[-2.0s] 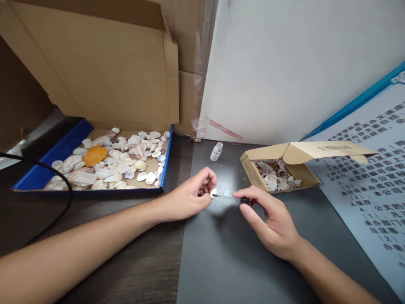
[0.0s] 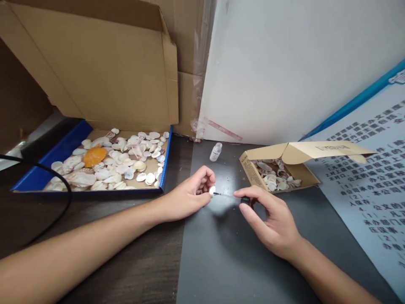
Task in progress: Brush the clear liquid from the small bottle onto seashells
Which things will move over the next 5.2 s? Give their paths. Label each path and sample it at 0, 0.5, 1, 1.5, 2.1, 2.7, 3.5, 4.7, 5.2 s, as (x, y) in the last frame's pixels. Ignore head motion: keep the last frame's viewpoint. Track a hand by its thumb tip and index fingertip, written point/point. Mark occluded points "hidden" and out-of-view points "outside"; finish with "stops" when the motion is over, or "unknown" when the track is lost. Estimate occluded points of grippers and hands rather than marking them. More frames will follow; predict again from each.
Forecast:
right hand: (240, 202)/(234, 197) (240, 201)/(234, 195) (241, 201)/(240, 194) stops

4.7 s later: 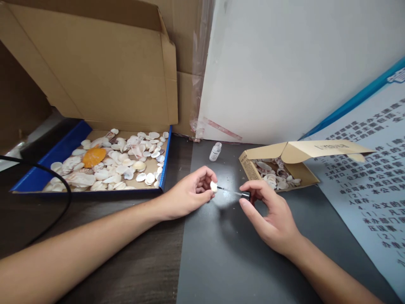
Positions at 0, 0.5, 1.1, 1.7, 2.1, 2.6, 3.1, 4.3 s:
black bottle cap with brush: (242, 195) (241, 197) (241, 195) (238, 200) (241, 196) (236, 205) (242, 196) (240, 198)
right hand: (242, 199)/(241, 192) (241, 201)/(240, 194) (241, 200)/(240, 194) (238, 206)/(237, 201) (240, 200)/(241, 196) (236, 210)/(235, 203) (241, 201)/(242, 197) (239, 202)/(240, 199)

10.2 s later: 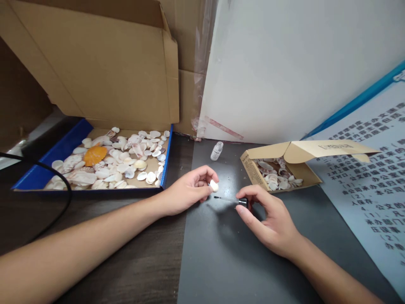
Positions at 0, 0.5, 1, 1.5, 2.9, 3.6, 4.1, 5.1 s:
right hand: (239, 206)/(238, 202) (240, 205)/(239, 201) (240, 204)/(239, 200) (239, 204)/(239, 198) (242, 201)/(241, 195) stops

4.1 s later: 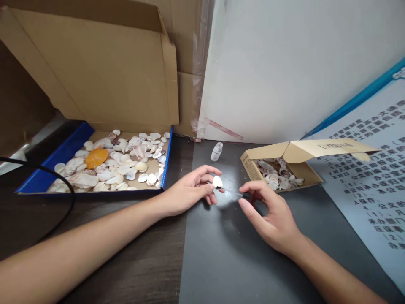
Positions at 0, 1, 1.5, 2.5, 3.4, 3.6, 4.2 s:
left hand: (223, 184)/(221, 178) (223, 189)/(221, 181) (223, 191)/(219, 183) (223, 192)/(221, 186) (223, 192)/(220, 186) (224, 192)/(221, 185) (224, 192)/(223, 187)

